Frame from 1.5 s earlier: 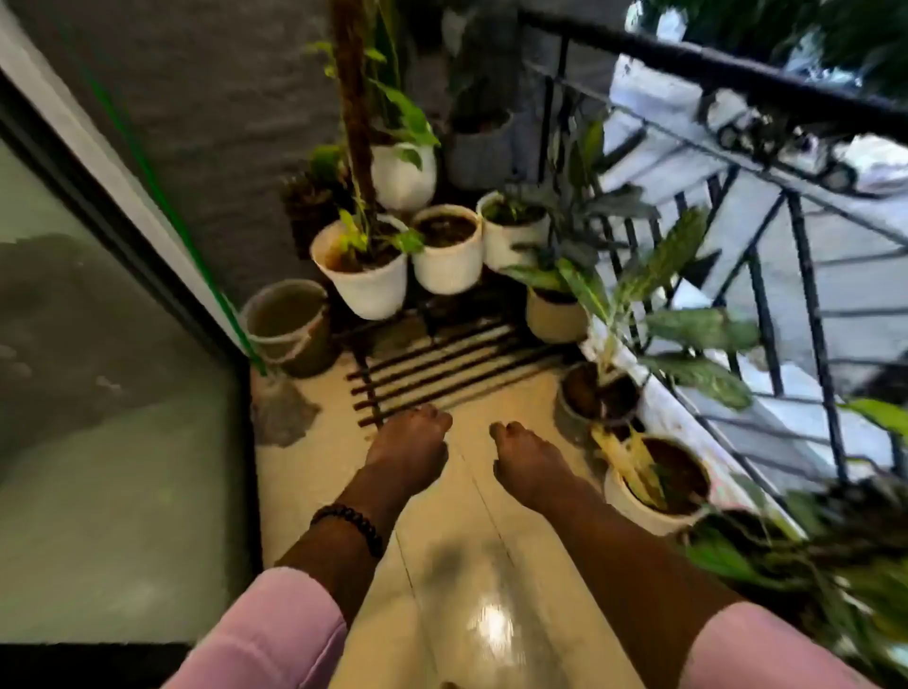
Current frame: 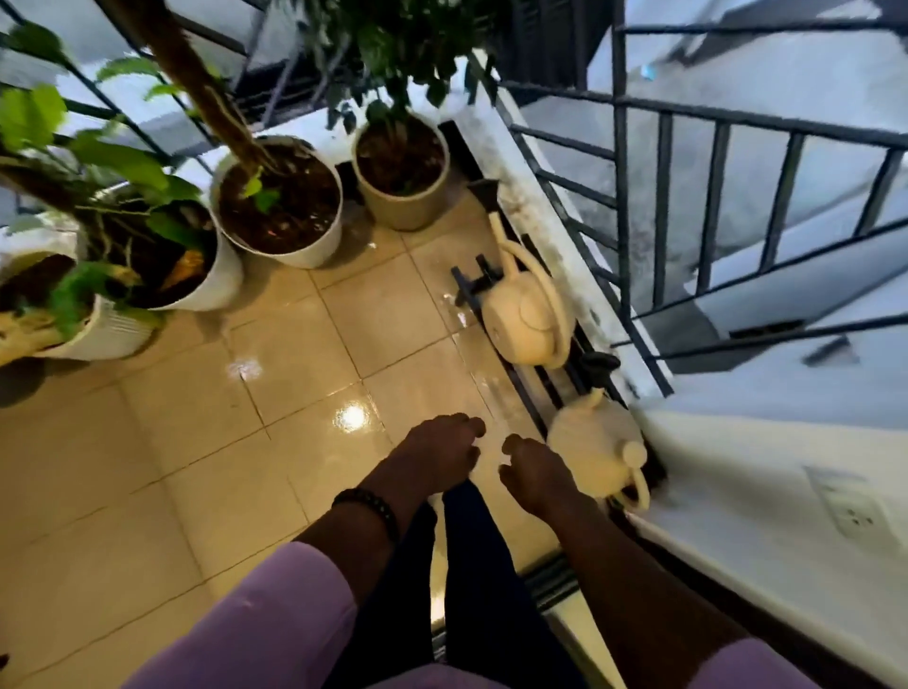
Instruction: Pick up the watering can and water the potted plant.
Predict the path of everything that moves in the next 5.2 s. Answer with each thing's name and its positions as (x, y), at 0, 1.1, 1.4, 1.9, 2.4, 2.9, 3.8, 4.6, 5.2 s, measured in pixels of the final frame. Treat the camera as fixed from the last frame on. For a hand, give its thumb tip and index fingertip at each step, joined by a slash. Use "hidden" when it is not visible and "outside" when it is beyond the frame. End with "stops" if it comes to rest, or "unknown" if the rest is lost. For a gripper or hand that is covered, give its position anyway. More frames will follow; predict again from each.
cream faceted watering can with black nozzle: (596, 443) (596, 443) (600, 443) (607, 497) (519, 492) (422, 395) (434, 230) (440, 208) (391, 216)
left hand: (474, 446)/(481, 429) (609, 504)/(601, 467) (605, 496)/(592, 456) (606, 525)/(599, 481) (520, 491)/(506, 454) (404, 372)/(389, 328) (413, 219)/(393, 190) (408, 206)/(390, 184) (377, 219)/(339, 187)
right hand: (502, 464)/(508, 448) (632, 495)/(655, 481) (622, 474)/(628, 478) (624, 514)/(618, 513) (530, 483)/(529, 488) (412, 348)/(417, 376) (411, 158)/(415, 151) (409, 133)/(412, 146) (348, 156)/(350, 147)

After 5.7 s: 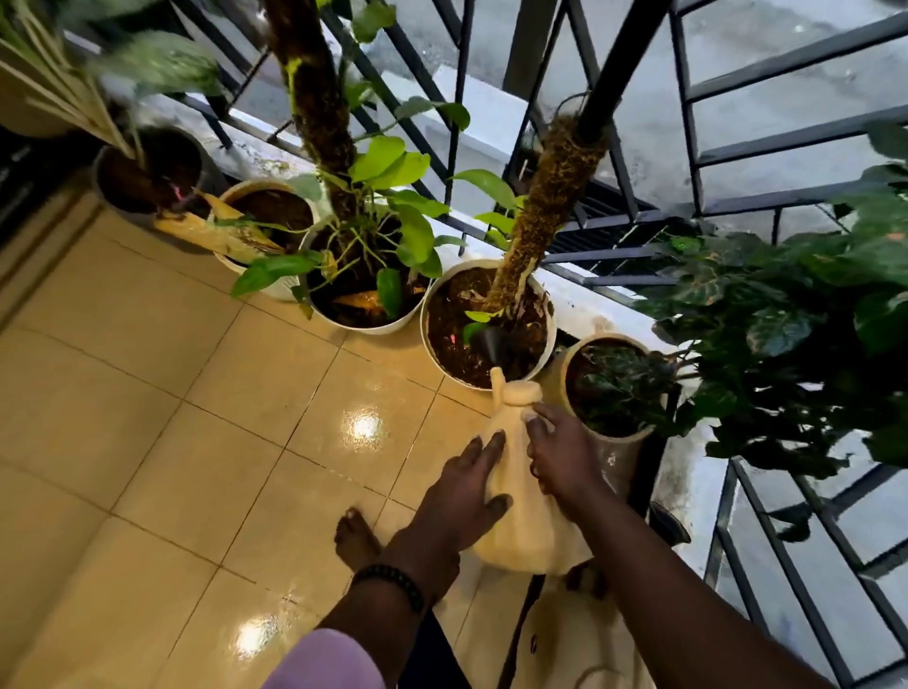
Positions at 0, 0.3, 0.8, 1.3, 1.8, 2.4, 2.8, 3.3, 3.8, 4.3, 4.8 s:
cream faceted watering can with black nozzle: (525, 490) (517, 490) (461, 462) (375, 395) (356, 379) (200, 298) (162, 258) (173, 263) (130, 232) outside (2, 160)
left hand: (510, 494)/(498, 425) (499, 492)/(484, 423) (452, 475)/(431, 396) (377, 402)/(345, 340) (356, 388)/(320, 326) (205, 313)/(151, 237) (148, 255)/(121, 203) (150, 246)/(139, 213) (127, 237)/(101, 190) outside outside
right hand: (533, 411)/(532, 398) (518, 401)/(517, 392) (461, 392)/(469, 411) (361, 325)/(374, 305) (338, 311)/(350, 291) (176, 236)/(196, 214) (131, 179)/(155, 169) (143, 185)/(165, 191) (101, 161)/(124, 166) outside outside

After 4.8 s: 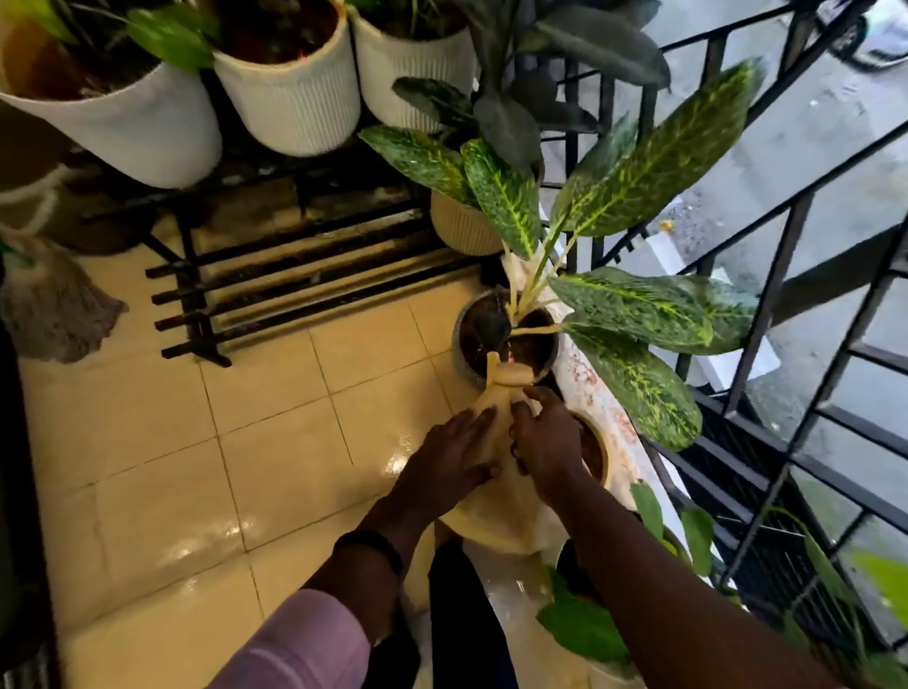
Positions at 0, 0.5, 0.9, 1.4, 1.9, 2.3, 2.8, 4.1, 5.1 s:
cream faceted watering can with black nozzle: (508, 476) (507, 427) (491, 325) (520, 190) (514, 160) (511, 165) (451, 81) outside outside
left hand: (502, 465)/(489, 401) (500, 430)/(488, 368) (480, 339)/(467, 278) (499, 189)/(482, 145) (496, 164)/(475, 127) (492, 177)/(472, 133) (440, 91)/(424, 22) outside outside
right hand: (517, 396)/(521, 384) (515, 360)/(517, 350) (492, 259)/(492, 251) (528, 94)/(519, 111) (512, 79)/(507, 90) (501, 80)/(496, 96) outside outside outside

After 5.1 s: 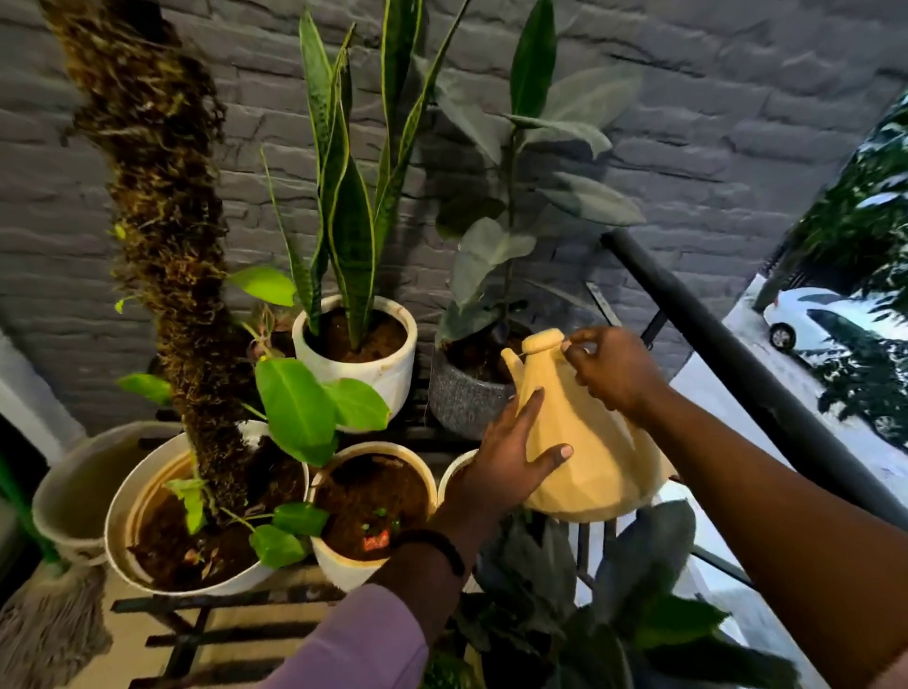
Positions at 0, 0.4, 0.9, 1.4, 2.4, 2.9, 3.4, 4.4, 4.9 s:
cream faceted watering can with black nozzle: (582, 438) (588, 411) (583, 412) (499, 381) (479, 393) (484, 468) (465, 599) (447, 604) (457, 606)
left hand: (568, 444)/(539, 384) (580, 423)/(541, 373) (580, 425)/(542, 372) (506, 394)/(470, 347) (487, 397)/(443, 357) (493, 481)/(442, 427) (466, 604)/(416, 528) (440, 601)/(392, 542) (451, 606)/(403, 547)
right hand: (569, 338)/(565, 333) (564, 327)/(562, 328) (564, 328)/(560, 329) (497, 304)/(493, 303) (466, 318)/(466, 319) (477, 397)/(476, 387) (442, 496)/(442, 492) (404, 502)/(405, 508) (415, 506)/(415, 511)

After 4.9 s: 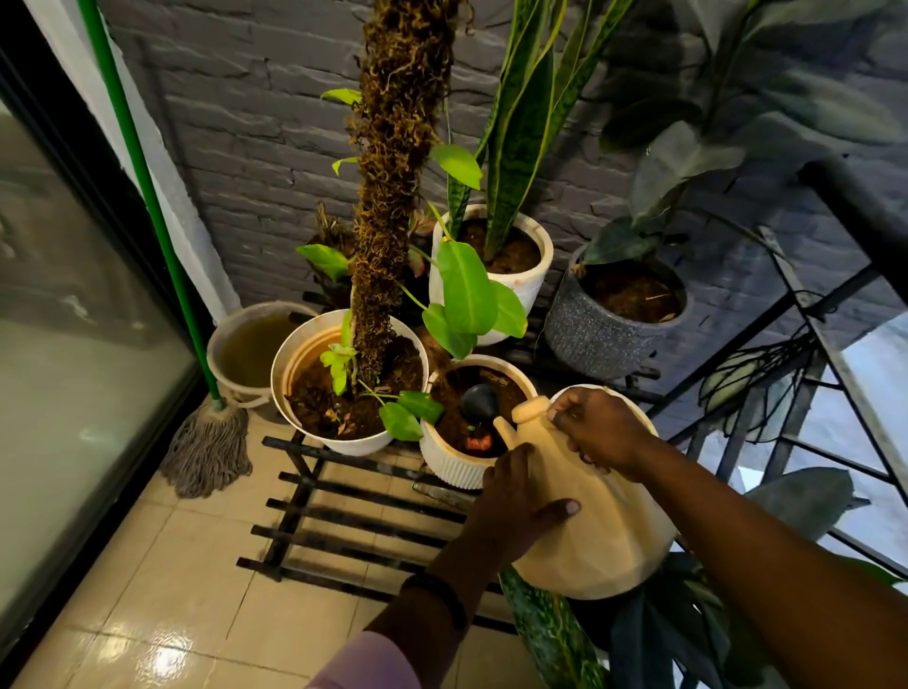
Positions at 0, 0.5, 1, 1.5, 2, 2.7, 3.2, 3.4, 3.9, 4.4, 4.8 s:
cream faceted watering can with black nozzle: (582, 506) (576, 519) (439, 484) (328, 470) (293, 477) (299, 449) (302, 453) (291, 452) (251, 360) (212, 277) (211, 229)
left hand: (577, 504)/(530, 446) (582, 521)/(517, 450) (431, 481)/(382, 429) (305, 455)/(296, 401) (269, 459)/(260, 397) (272, 435)/(263, 381) (283, 440)/(272, 383) (281, 442)/(274, 380) (249, 364)/(239, 303) (198, 233)/(235, 216) (196, 174)/(228, 177)
right hand: (554, 409)/(552, 415) (552, 431)/(550, 430) (413, 406)/(410, 397) (296, 366)/(304, 363) (257, 358)/(278, 357) (251, 337)/(270, 342) (270, 344)/(287, 346) (289, 355)/(294, 352) (264, 284)/(271, 278) (241, 173)/(243, 175) (227, 127)/(232, 126)

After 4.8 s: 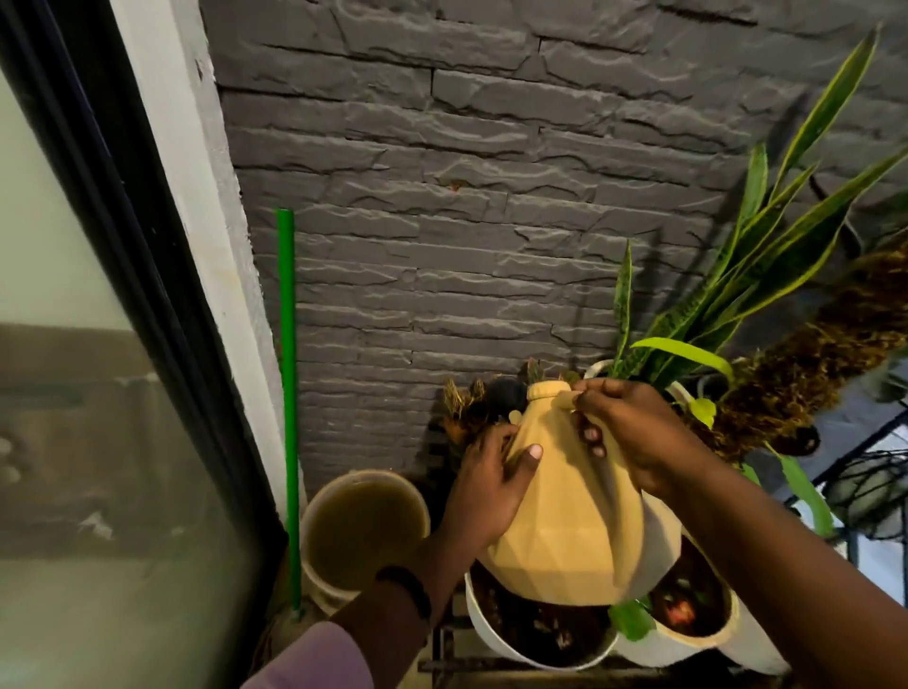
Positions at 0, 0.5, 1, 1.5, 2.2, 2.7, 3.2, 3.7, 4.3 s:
cream faceted watering can with black nozzle: (570, 504) (552, 438) (537, 432) (527, 439) (535, 439) (545, 432) (538, 431) stops
left hand: (541, 448)/(523, 429) (509, 409)/(502, 396) (505, 417)/(498, 399) (496, 423)/(492, 406) (511, 407)/(511, 392) (523, 388)/(528, 384) (516, 389)/(522, 386) (514, 393)/(516, 389) (511, 402)/(512, 396)
right hand: (573, 399)/(564, 392) (553, 347)/(542, 341) (533, 350)/(527, 343) (529, 360)/(525, 353) (561, 359)/(557, 353) (577, 345)/(573, 353) (566, 346)/(562, 356) (561, 348)/(560, 355) (558, 354)/(556, 358)

